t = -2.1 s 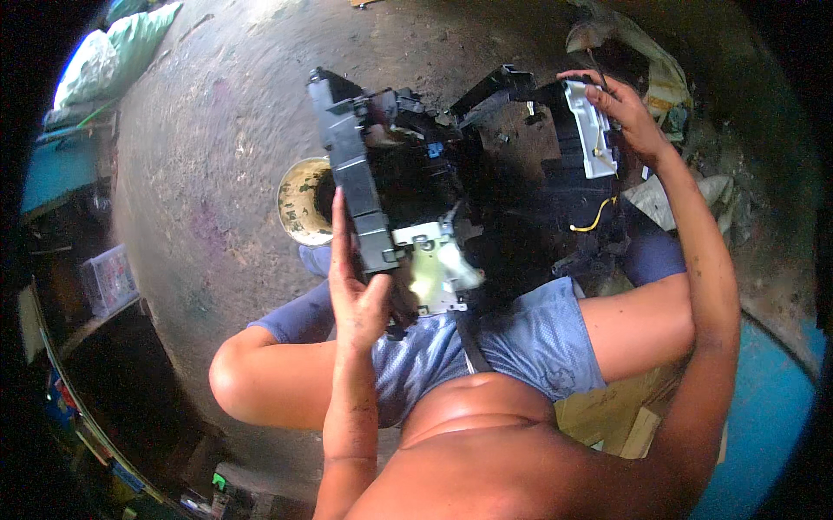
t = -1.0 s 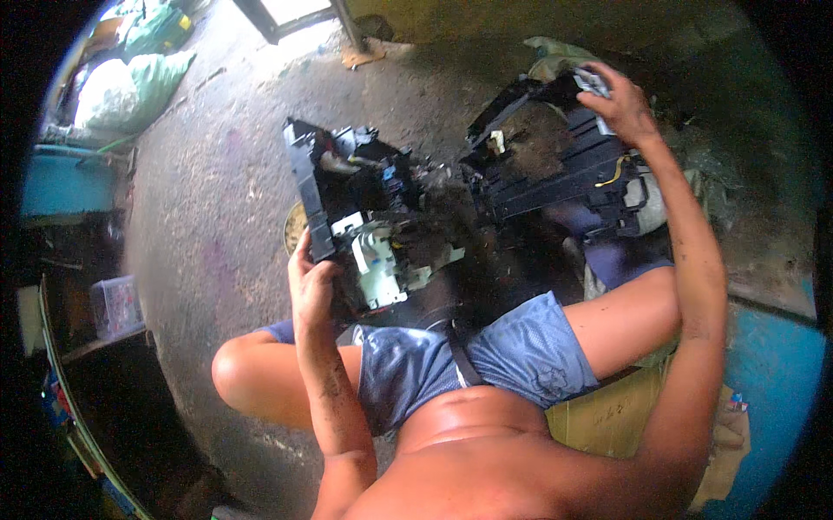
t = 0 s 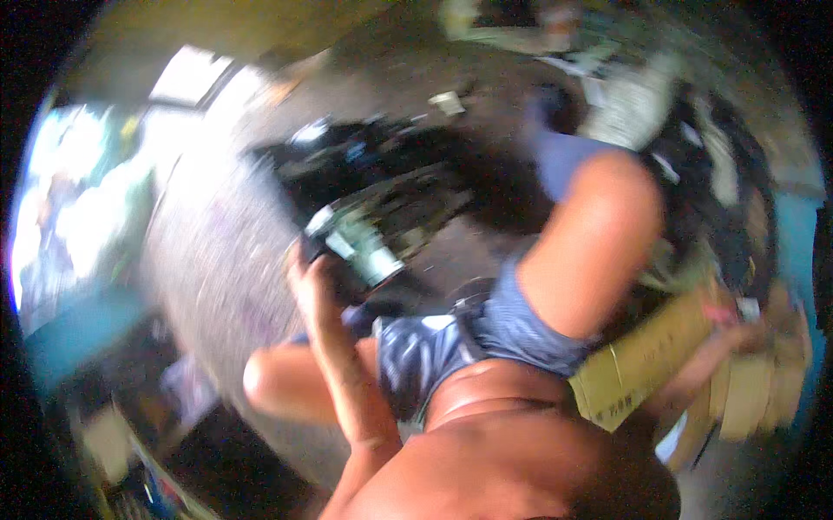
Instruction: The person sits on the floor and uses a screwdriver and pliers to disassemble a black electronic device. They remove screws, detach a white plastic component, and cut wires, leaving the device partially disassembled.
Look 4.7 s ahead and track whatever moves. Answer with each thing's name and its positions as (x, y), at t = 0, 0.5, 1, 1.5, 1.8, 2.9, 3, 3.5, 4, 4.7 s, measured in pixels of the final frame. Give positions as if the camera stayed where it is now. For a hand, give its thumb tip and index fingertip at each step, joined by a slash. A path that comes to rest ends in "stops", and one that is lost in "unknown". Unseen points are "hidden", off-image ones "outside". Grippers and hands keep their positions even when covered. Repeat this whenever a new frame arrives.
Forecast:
printer mechanism chassis: (358, 201) (355, 213) (392, 168) (433, 190) (426, 197) (419, 195) (403, 212) stops
black plastic casing frame: (735, 208) (742, 100) (742, 100) hidden hidden hidden hidden hidden hidden hidden
red-handled screwdriver: (720, 312) (721, 257) (716, 200) (748, 195) (730, 145) (468, 239) (451, 209) (435, 109) (426, 89) (482, 96)
small dirty bucket with yellow label: (309, 284) (309, 284) (309, 284) (309, 284) (309, 284) (309, 284) (309, 284) (306, 291) (270, 274) (259, 175)
left hand: (328, 261)/(305, 240) (349, 265)/(341, 242) (388, 231)/(384, 213) (445, 263)/(432, 247) (438, 269)/(424, 262) (399, 268)/(403, 268) (382, 285)/(385, 283) (323, 328)/(337, 319) (284, 289)/(293, 290) (253, 186)/(261, 192)
right hand: (748, 260)/(736, 256) (684, 215)/(669, 220) (717, 168)/(703, 172) (745, 157)/(731, 160) (729, 94)/(725, 111) (444, 233)/(447, 241) (428, 197)/(428, 207) (419, 132)/(419, 138) (406, 121)/(410, 132) (460, 123)/(457, 125)

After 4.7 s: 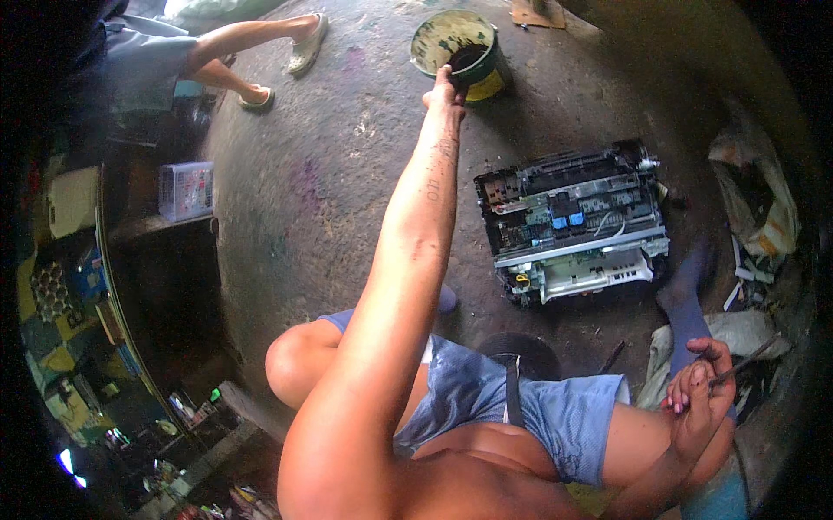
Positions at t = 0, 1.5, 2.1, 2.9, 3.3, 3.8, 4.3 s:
red-handled screwdriver: (722, 374) (453, 365) (486, 436) (481, 359) (439, 430) (496, 430) hidden
small dirty bucket with yellow label: (459, 55) (462, 118) stops
left hand: (445, 62)/(448, 73) (526, 310)/(534, 310) (527, 295)/(528, 302) (505, 303)/(510, 312) (522, 235)/(524, 238) (509, 257)/(516, 258) (523, 389)/(528, 396)
right hand: (698, 364)/(696, 343) (468, 392)/(457, 382) (485, 423)/(493, 418) (468, 368)/(478, 355) (449, 441)/(458, 430) (490, 410)/(500, 408) (494, 334)/(507, 325)

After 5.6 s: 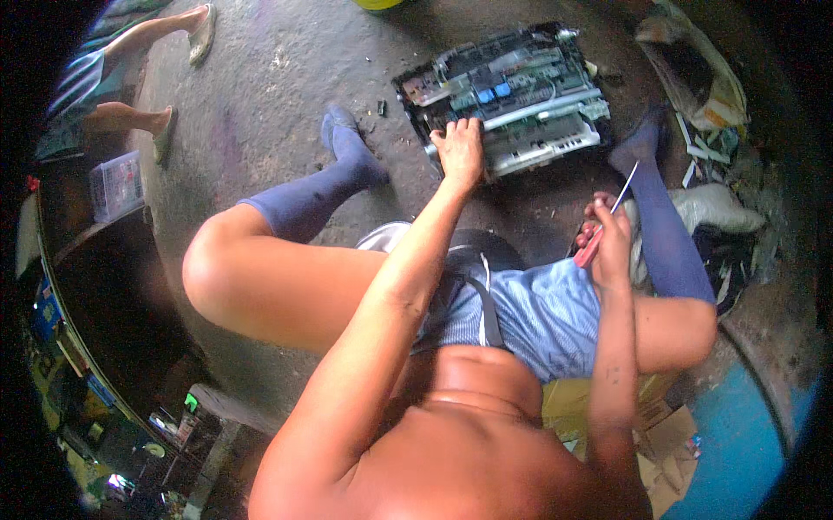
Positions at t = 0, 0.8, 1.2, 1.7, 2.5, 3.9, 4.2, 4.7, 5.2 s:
red-handled screwdriver: (605, 218) (578, 170) (549, 161) (542, 133) (615, 163) (541, 155) (536, 153) (552, 141) (553, 138)
left hand: (471, 135)/(474, 123) (371, 113)/(425, 93) (384, 99)/(381, 100) (380, 93)/(390, 99) (404, 81)/(448, 87) (530, 211)/(535, 177) (535, 209)/(537, 183) (538, 208)/(541, 190) (536, 206)/(539, 195)
right hand: (598, 200)/(596, 199) (574, 163)/(566, 148) (539, 169)/(536, 153) (527, 131)/(530, 128) (614, 172)/(616, 163) (545, 164)/(544, 152) (540, 165)/(541, 154) (557, 154)/(557, 144) (557, 146)/(560, 137)

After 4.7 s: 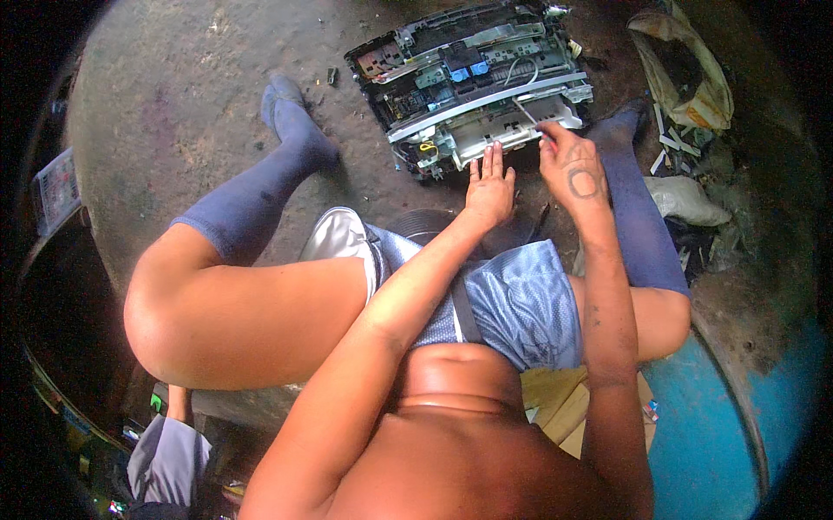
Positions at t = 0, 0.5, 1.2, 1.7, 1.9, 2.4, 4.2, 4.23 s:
red-handled screwdriver: (538, 126) (538, 123) (536, 119) (540, 115) (545, 112) (558, 114) (552, 119) (551, 118)
left hand: (506, 189)/(509, 169) (504, 187)/(506, 175) (503, 194)/(507, 179) (516, 215)/(517, 184) (521, 215)/(521, 184) (532, 214)/(529, 188) stops
right hand: (542, 142)/(542, 129) (543, 133)/(545, 122) (544, 127)/(543, 118) (555, 121)/(551, 112) (561, 116)/(556, 105) (568, 114)/(566, 100) (561, 122)/(561, 111) (561, 122)/(561, 111)

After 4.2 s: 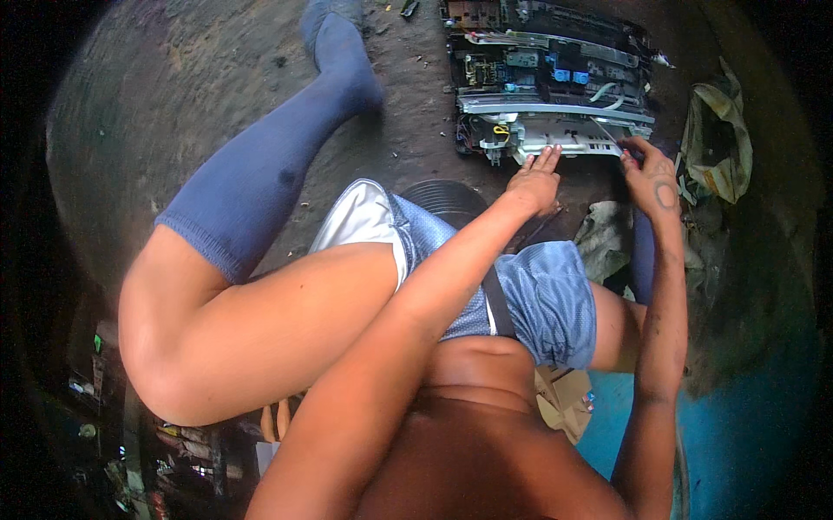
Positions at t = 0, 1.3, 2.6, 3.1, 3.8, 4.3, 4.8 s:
printer mechanism chassis: (551, 82) (562, 84) (629, 147) (631, 150) (643, 150) (651, 162) (635, 152)
red-handled screwdriver: (618, 144) (728, 281) (707, 283) (718, 286) (689, 222) (700, 282) (689, 213)
left hand: (553, 206)/(555, 179) (531, 129)/(536, 121) (627, 166)/(609, 130) (625, 169)/(607, 131) (635, 184)/(617, 137) (629, 183)/(633, 138) (621, 165)/(632, 121)
right hand: (628, 154)/(628, 142) (693, 255)/(699, 240) (673, 247)/(679, 230) (680, 243)/(685, 225) (657, 210)/(662, 188) (662, 219)/(673, 210) (627, 170)/(638, 169)

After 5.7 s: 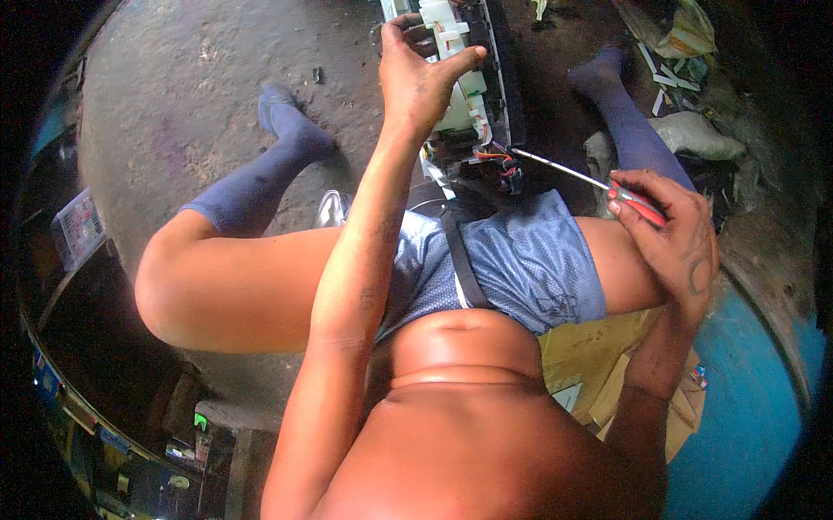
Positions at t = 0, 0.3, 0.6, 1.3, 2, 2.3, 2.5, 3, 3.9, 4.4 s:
printer mechanism chassis: (458, 78) (476, 79) (449, 33) (389, 36) (418, 11) (412, 3) (401, 11) (390, 35) (399, 36) (398, 30)
red-handled screwdriver: (599, 186) (624, 194) (630, 189) (564, 132) (491, 174) stops
dark metal cutting pliers: hidden hidden hidden hidden hidden hidden (552, 159) (549, 160) (569, 173) (502, 160)
left hand: (471, 46)/(423, 21) (497, 48)/(457, 17) (495, 57)/(448, 25) (375, 13)/(376, 13) outside outside outside (389, 2)/outside outside outside
right hand: (619, 204)/(620, 174) (627, 213)/(633, 192) (625, 204)/(633, 182) (539, 132)/(543, 126) (552, 185)/(562, 175) (537, 174)/(552, 163) (545, 149)/(551, 139) (540, 182)/(517, 179) (557, 199)/(527, 194) (501, 189)/(464, 175)

